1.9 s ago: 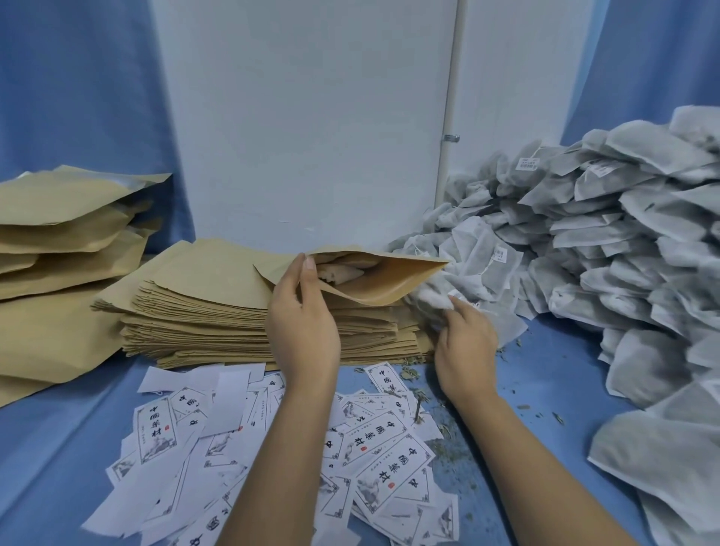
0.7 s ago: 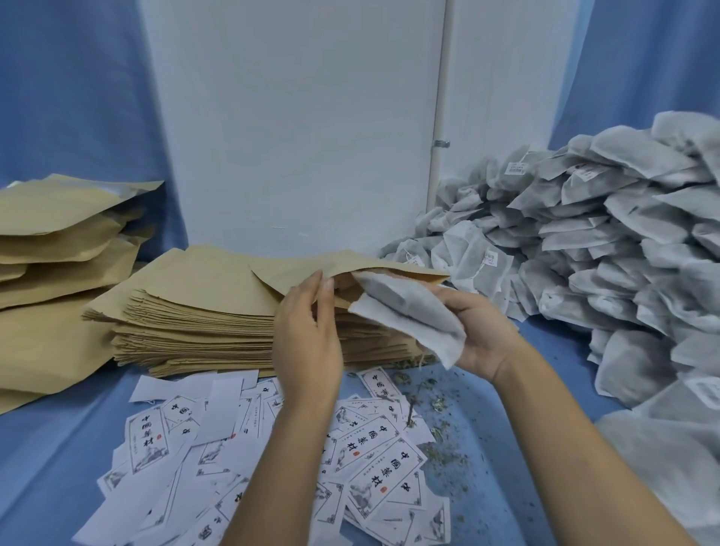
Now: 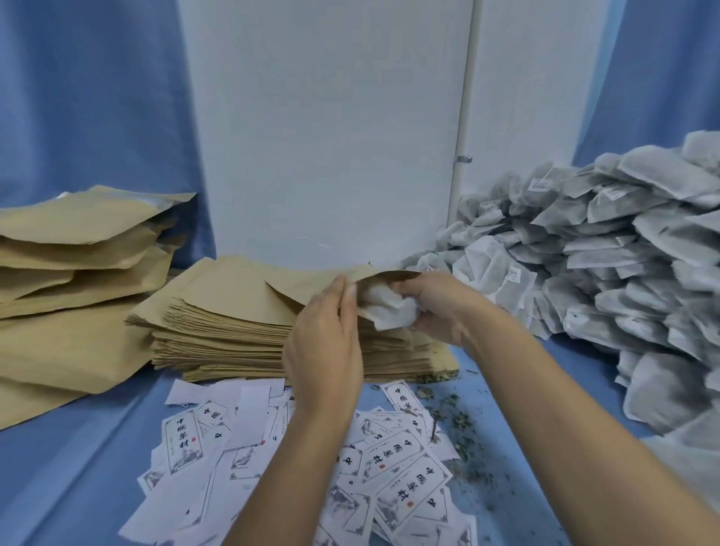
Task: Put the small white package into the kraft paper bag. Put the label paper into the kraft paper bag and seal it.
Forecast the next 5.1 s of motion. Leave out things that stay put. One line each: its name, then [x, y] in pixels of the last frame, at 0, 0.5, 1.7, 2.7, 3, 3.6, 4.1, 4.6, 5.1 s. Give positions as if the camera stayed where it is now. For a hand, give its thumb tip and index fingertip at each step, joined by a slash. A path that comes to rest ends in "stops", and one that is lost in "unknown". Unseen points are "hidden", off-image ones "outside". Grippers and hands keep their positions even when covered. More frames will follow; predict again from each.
kraft paper bag: [332, 286] [348, 289] [347, 301] [361, 299] [360, 298] [371, 306] [372, 307] stops
small white sachets: [389, 306] hidden [345, 296] hidden hidden hidden hidden hidden hidden
white printed paper label: hidden hidden [341, 419] [375, 321] hidden hidden hidden hidden hidden
left hand: [353, 286]/[347, 273] [358, 296]/[354, 283] [299, 300]/[298, 294] [349, 325]/[350, 319] [335, 321]/[336, 314] [353, 324]/[353, 316] [332, 323]/[319, 322] [356, 355]/[350, 363] [356, 349]/[350, 361]
right hand: [391, 293]/[378, 294] [395, 281]/[388, 295] [334, 451]/[323, 401] [389, 315]/[391, 313] [397, 315]/[390, 322] [360, 317]/[342, 333] [318, 337]/[319, 390] [357, 346]/[355, 365] [363, 340]/[369, 364]

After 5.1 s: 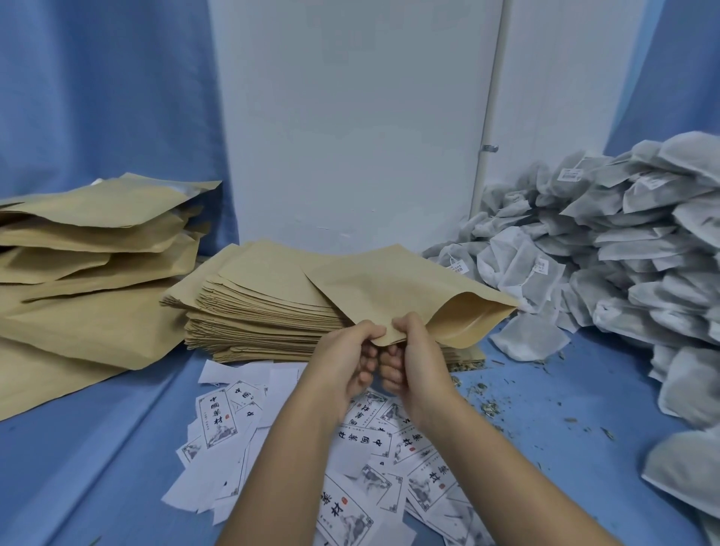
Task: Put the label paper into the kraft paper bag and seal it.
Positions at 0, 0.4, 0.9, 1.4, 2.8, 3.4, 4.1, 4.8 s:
kraft paper bag: [407, 293] [403, 292] [399, 292] [394, 292] [340, 295] [322, 294] [352, 296] [340, 298]
left hand: [385, 334]/[381, 345] [382, 337]/[374, 341] [377, 337]/[367, 340] [356, 326]/[347, 332] [373, 327]/[371, 343] [380, 340]/[376, 351] [343, 322]/[346, 341] [239, 302]/[272, 314]
right hand: [391, 326]/[399, 349] [399, 330]/[412, 344] [413, 328]/[423, 340] [413, 326]/[423, 336] [395, 333]/[406, 345] [381, 344]/[390, 354] [409, 330]/[416, 339] [406, 338]/[411, 340]

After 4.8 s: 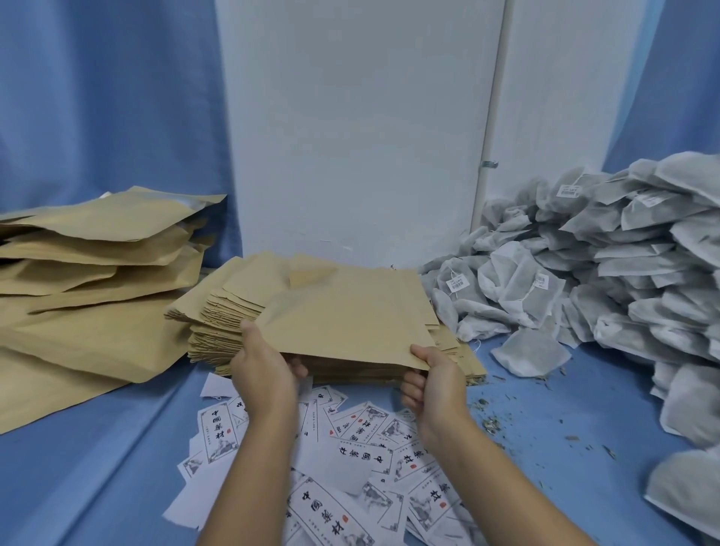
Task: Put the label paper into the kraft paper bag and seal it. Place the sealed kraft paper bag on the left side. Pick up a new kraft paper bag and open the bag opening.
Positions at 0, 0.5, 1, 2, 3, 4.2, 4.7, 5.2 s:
kraft paper bag: [343, 315] [250, 273] [62, 177] [53, 197] stops
kraft paper bag: [411, 293] [411, 293] [411, 293] [349, 304] [337, 221] [352, 311] stops
left hand: [243, 317]/[275, 328] [263, 300]/[263, 286] [74, 216]/[83, 218] [246, 321]/[244, 319] [325, 327]/[367, 289] [353, 358]/[367, 351] [359, 348]/[366, 350] [364, 343]/[369, 338]
right hand: [408, 353]/[413, 356] [335, 317]/[330, 308] [152, 216]/[150, 207] [328, 328]/[337, 327] [361, 354]/[354, 328] [369, 361]/[371, 355] [364, 362]/[372, 358] [370, 364]/[371, 356]

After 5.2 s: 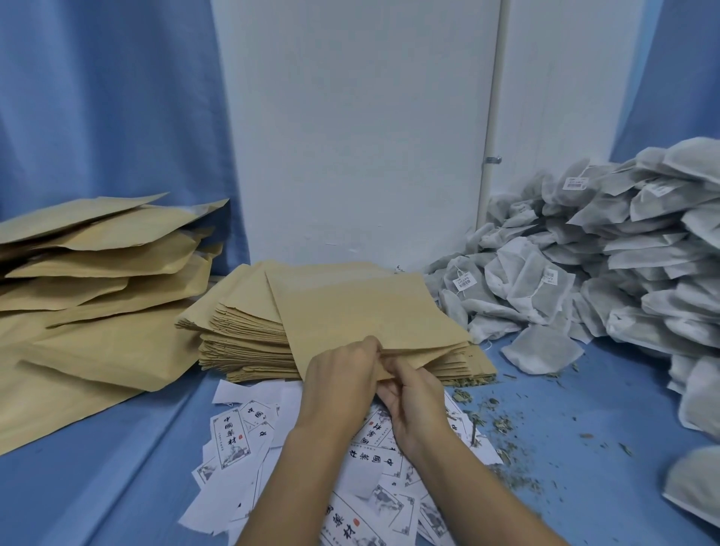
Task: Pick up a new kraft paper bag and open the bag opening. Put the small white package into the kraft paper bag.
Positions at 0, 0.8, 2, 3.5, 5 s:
kraft paper bag: [362, 313] [382, 235] [361, 315] [357, 304] [405, 263]
left hand: [371, 346]/[376, 340] [368, 316]/[382, 332] [310, 303]/[297, 280] [317, 294]/[318, 277] [342, 256]/[347, 271]
right hand: [378, 366]/[378, 358] [371, 329]/[357, 272] [414, 325]/[416, 282] [430, 297]/[407, 306] [476, 290]/[470, 281]

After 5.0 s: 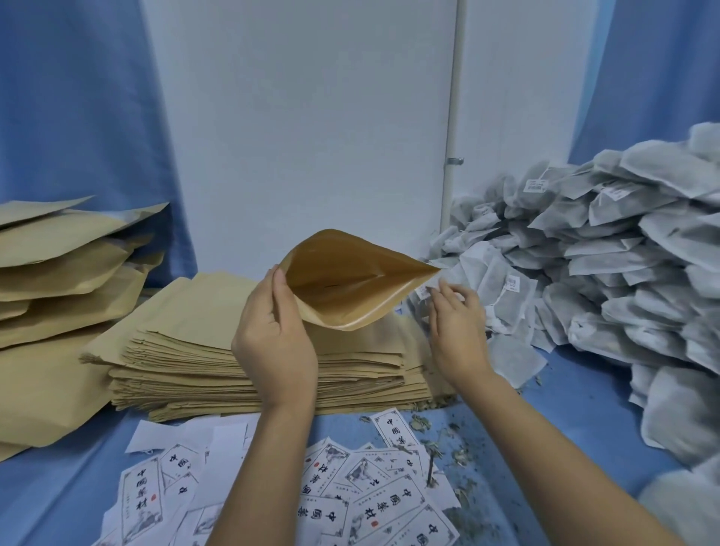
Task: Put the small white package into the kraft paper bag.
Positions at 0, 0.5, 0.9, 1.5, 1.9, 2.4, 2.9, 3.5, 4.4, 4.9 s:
kraft paper bag: [351, 280] [366, 280] [360, 281] [312, 246] [301, 284] [316, 291] [340, 301] [353, 303] [389, 304] [398, 310]
small white sachets with tags: [439, 293] [446, 300] [444, 309] [403, 315] [373, 288] [375, 285] [357, 311] [345, 300] [380, 298] [390, 303]
small white sachets: [515, 360] [515, 360] [515, 360] [515, 360] [515, 360] [515, 360] [515, 360] [515, 360] [501, 356] [502, 351]
left hand: [273, 275]/[285, 290] [290, 274]/[304, 272] [285, 276]/[295, 278] [226, 240]/[236, 244] [280, 285]/[282, 275] [275, 286]/[286, 280] [301, 292]/[307, 285] [304, 292]/[309, 284] [335, 296]/[335, 285] [349, 307]/[342, 298]
right hand: [436, 303]/[429, 292] [433, 337]/[442, 299] [456, 319]/[456, 288] [431, 316]/[445, 318] [395, 285]/[402, 256] [398, 295]/[405, 259] [381, 315]/[374, 291] [404, 318]/[401, 342] [488, 352]/[493, 335] [485, 359]/[503, 336]

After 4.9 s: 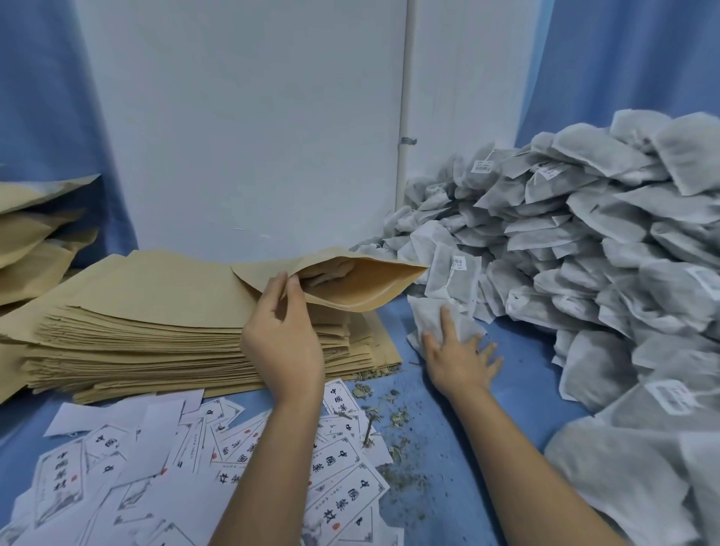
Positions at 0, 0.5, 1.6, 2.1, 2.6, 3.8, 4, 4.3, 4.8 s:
kraft paper bag: [338, 280] [335, 282] [279, 285] [253, 286] [276, 286] [264, 281] [272, 285] [287, 277] [336, 274]
small white sachets: [441, 321] [399, 324] [329, 344] [345, 306] hidden hidden hidden hidden [340, 269]
left hand: [286, 277]/[282, 269] [269, 279]/[266, 268] [235, 291]/[227, 273] [258, 309]/[244, 287] [278, 303]/[266, 285] [256, 300]/[254, 285] [256, 299]/[261, 290] [278, 294]/[276, 283] [291, 273]/[291, 267]
right hand: [429, 330]/[447, 308] [406, 350]/[391, 322] [360, 345]/[323, 302] [365, 307]/[356, 303] [322, 272]/[319, 278] [287, 287]/[300, 306] [304, 294]/[311, 295] [312, 279]/[318, 289] [433, 317]/[447, 301]

